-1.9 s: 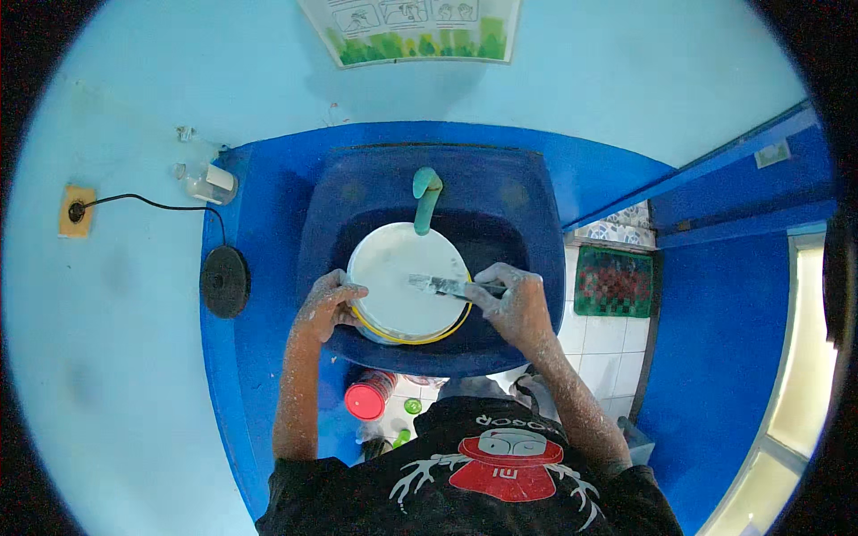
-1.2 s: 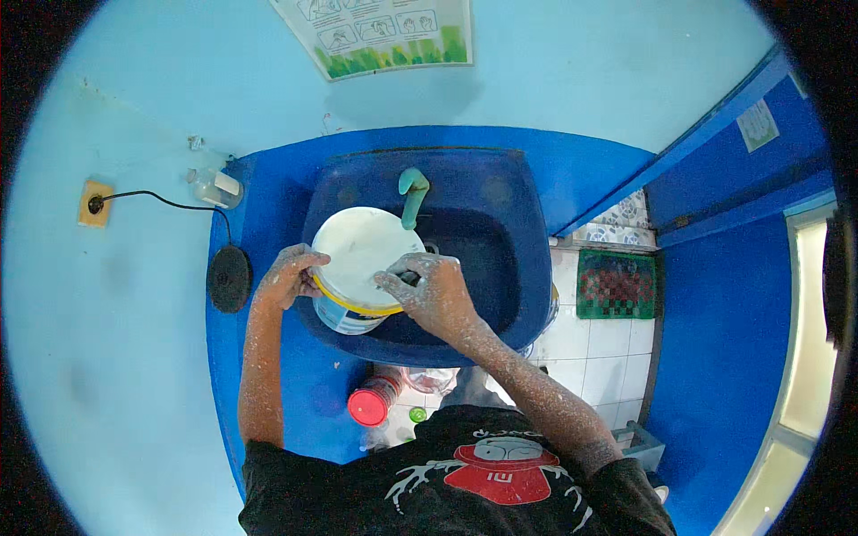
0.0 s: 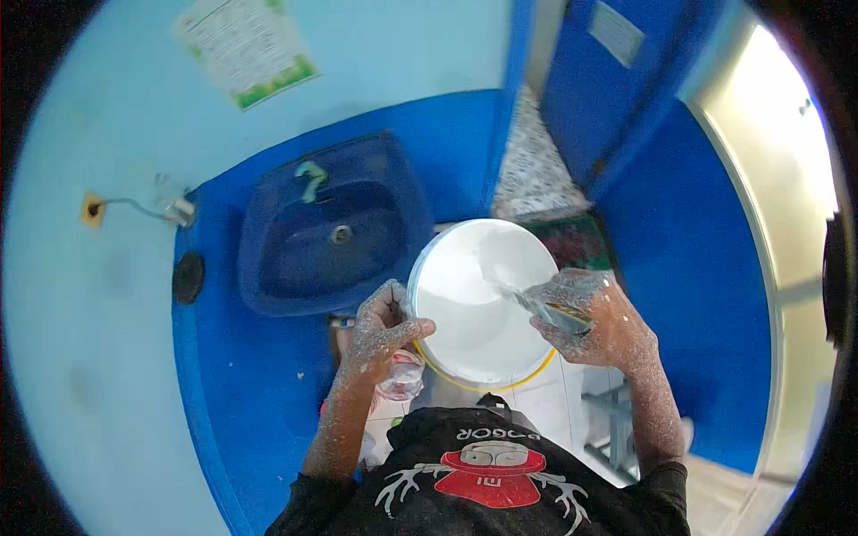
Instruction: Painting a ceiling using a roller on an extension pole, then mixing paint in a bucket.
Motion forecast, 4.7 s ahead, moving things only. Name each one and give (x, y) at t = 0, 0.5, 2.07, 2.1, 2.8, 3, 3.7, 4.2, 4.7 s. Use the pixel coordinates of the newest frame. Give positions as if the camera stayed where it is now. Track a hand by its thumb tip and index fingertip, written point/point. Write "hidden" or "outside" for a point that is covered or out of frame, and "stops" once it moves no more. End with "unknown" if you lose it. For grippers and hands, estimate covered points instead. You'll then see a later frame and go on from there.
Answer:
white bucket with yellow handle: (485, 304) (639, 396) outside outside (755, 468) (768, 444) (785, 366) (791, 332) (783, 303)
scraper with yellow-brown handle: (547, 308) (652, 413) outside outside (756, 476) (773, 445) (788, 368) (796, 330) (788, 301)
left hand: (434, 324)/(415, 305) (598, 396)/(592, 384) (678, 535)/(679, 527) (683, 533)/(684, 525) (743, 472)/(741, 466) (756, 452)/(754, 447) (779, 367)/(775, 362) (785, 332)/(781, 328) (776, 304)/(772, 300)
right hand: (547, 330)/(540, 295) (645, 421)/(653, 408) outside outside (755, 477)/(755, 474) (770, 448)/(771, 444) (787, 371)/(788, 369) (795, 332)/(795, 332) (788, 303)/(787, 300)

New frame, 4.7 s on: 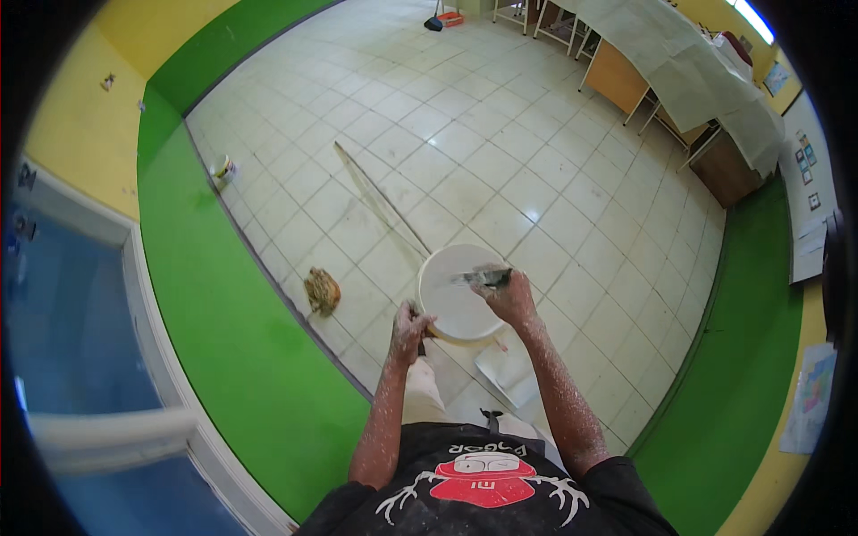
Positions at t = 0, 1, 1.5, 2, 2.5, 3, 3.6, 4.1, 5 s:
white bucket with yellow handle: (465, 292) (467, 156) (516, 138) (545, 118) (568, 104) (579, 91) (588, 96) (578, 96) (585, 88)
scraper with yellow-brown handle: (483, 277) (478, 149) (524, 140) (555, 127) (581, 114) (596, 99) (594, 93) (594, 91) (607, 87)
left hand: (429, 314)/(422, 310) (442, 175)/(435, 174) (482, 149)/(477, 151) (518, 120)/(515, 125) (542, 105)/(536, 108) (558, 101)/(554, 103) (568, 103)/(559, 104) (559, 102)/(552, 105) (568, 96)/(561, 97)
right hand: (473, 288)/(480, 275) (466, 151)/(473, 154) (511, 145)/(518, 149) (544, 129)/(552, 134) (567, 114)/(577, 120) (589, 101)/(595, 104) (590, 96)/(592, 98) (586, 94)/(591, 94) (602, 87)/(606, 87)

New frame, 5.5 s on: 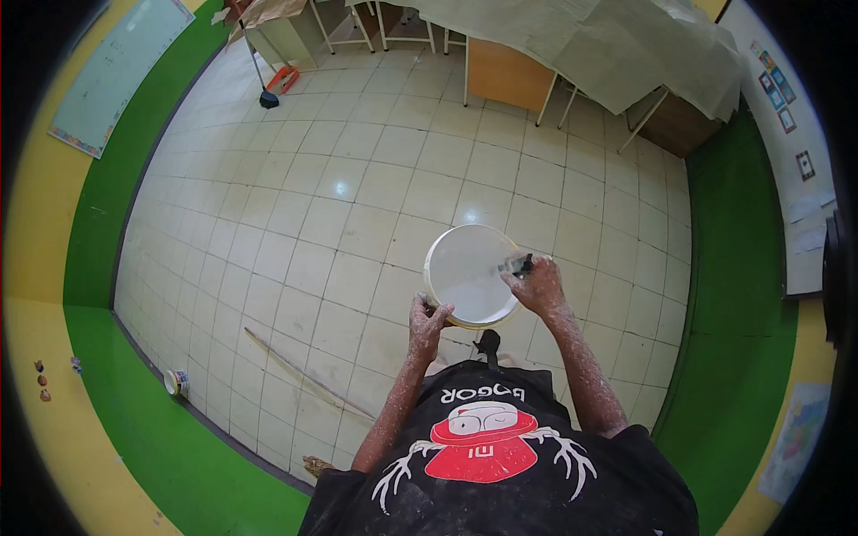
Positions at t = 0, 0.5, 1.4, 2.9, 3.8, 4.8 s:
white bucket with yellow handle: (473, 276) (450, 280) (402, 279) (348, 276) (245, 236) (160, 308)
scraper with yellow-brown handle: (517, 265) (500, 262) (486, 282) (389, 275) (249, 226) (159, 299)
left hand: (450, 307)/(439, 300) (420, 296)/(409, 290) (366, 289)/(363, 281) (325, 302)/(319, 297) (245, 264)/(244, 271) (169, 318)/(173, 326)
right hand: (504, 277)/(511, 266) (499, 275)/(492, 259) (472, 300)/(467, 284) (374, 282)/(369, 274) (236, 234)/(235, 231) (153, 304)/(153, 304)

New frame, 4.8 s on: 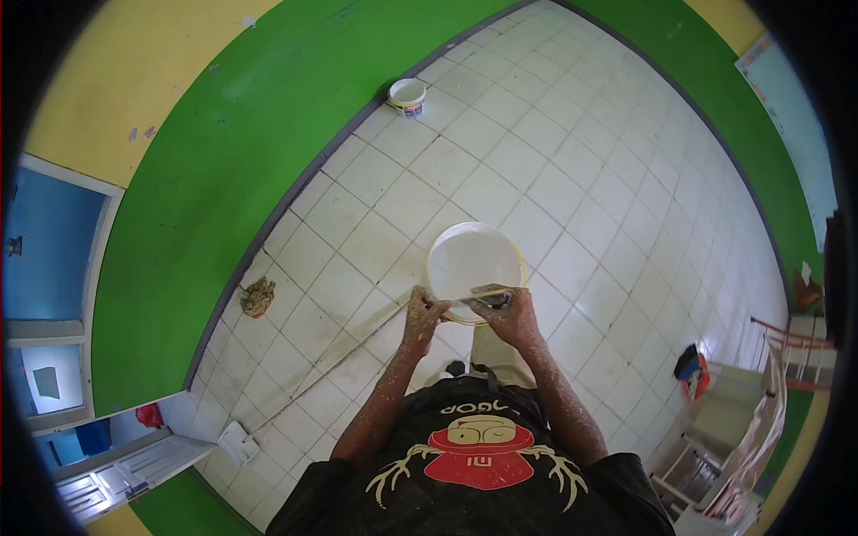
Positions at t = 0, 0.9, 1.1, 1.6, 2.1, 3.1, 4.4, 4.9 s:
white bucket with yellow handle: (476, 273) (431, 122) (430, 120) (420, 120) (399, 122) (390, 120) stops
scraper with yellow-brown handle: (488, 296) (445, 127) (438, 117) (419, 114) (402, 115) (371, 128) (386, 134) (385, 131)
wide paintbrush with orange-tipped handle: hidden (413, 102) (413, 102) (413, 102) (413, 102) (413, 102) (393, 102) (393, 112)
left hand: (446, 301)/(433, 297) (419, 140)/(411, 146) (420, 136)/(413, 140) (408, 134)/(404, 136) (384, 131)/(380, 132) (369, 115)/(364, 117) (390, 132)/(384, 133) (389, 128)/(373, 128)
right hand: (477, 303)/(480, 293) (435, 121)/(438, 120) (431, 114)/(431, 112) (416, 111)/(416, 111) (401, 112)/(400, 112) (405, 91)/(402, 92) (401, 84)/(398, 88) (403, 97)/(402, 101)

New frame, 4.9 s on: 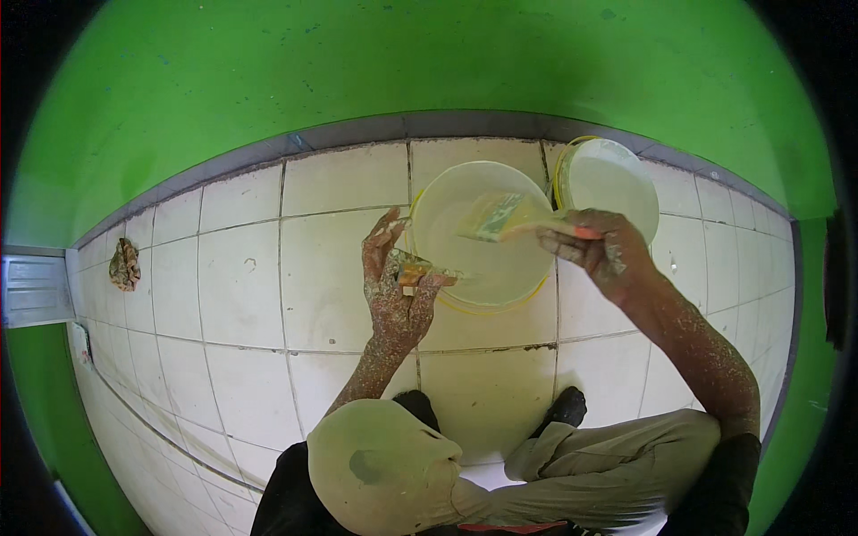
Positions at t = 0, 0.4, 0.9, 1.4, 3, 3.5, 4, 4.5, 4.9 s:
scraper with yellow-brown handle: (426, 271) (437, 279) (434, 284) (436, 272) (427, 250) (426, 261) (430, 259) (419, 244) (409, 230)
wide paintbrush with orange-tipped handle: (516, 218) (476, 235) (473, 213) (530, 208) (595, 228) (504, 235) (480, 214) (515, 208) (544, 255)
left hand: (444, 270)/(402, 225) (443, 278)/(399, 231) (437, 282)/(414, 240) (431, 269)/(407, 238) (421, 237)/(413, 241) (426, 251)/(419, 255) (429, 256)/(419, 257) (409, 231)/(406, 235) (400, 204)/(392, 204)
right hand: (583, 210)/(568, 211) (499, 237)/(499, 232) (499, 229)/(506, 228) (581, 237)/(582, 232) (636, 266)/(624, 233) (509, 233)/(510, 229) (496, 222)/(495, 230) (557, 228)/(546, 228) (599, 282)/(566, 258)

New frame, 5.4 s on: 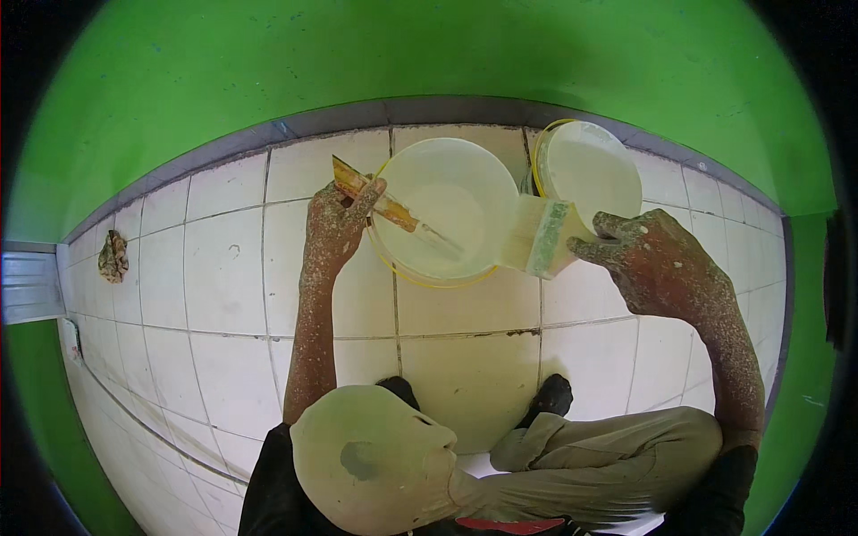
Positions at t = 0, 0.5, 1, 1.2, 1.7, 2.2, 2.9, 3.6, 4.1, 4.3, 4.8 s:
white bucket with yellow handle: (444, 212) (444, 212) (481, 223) (490, 233) (496, 233) (490, 233) (489, 242) (501, 244) (514, 253) (501, 250) (500, 248)
scraper with yellow-brown handle: (387, 206) (392, 205) (426, 207) (439, 204) (447, 194) (446, 191) (453, 196) (466, 200) (491, 208) (473, 202) (455, 204)
wide paintbrush with orange-tipped handle: (559, 239) (555, 233) (575, 198) (548, 216) (517, 199) (487, 226) (531, 270) (511, 275) (516, 269) (548, 278) (550, 278)
left hand: (380, 181)/(371, 191) (385, 179)/(375, 194) (435, 190)/(414, 196) (454, 197)/(428, 193) (459, 189)/(438, 187) (462, 200)/(444, 176) (474, 207)/(455, 183) (484, 207)/(461, 183) (502, 217)/(484, 193) (491, 216)/(471, 187) (470, 208)/(459, 191)
right hand: (626, 269)/(592, 249) (613, 265)/(580, 243) (641, 231)/(627, 211) (611, 236)/(596, 218) (558, 201)/(550, 173) (513, 232)/(498, 221) (557, 267)/(556, 250) (531, 271)/(529, 265) (547, 263)/(534, 257) (565, 266)/(554, 259) (569, 271)/(571, 261)

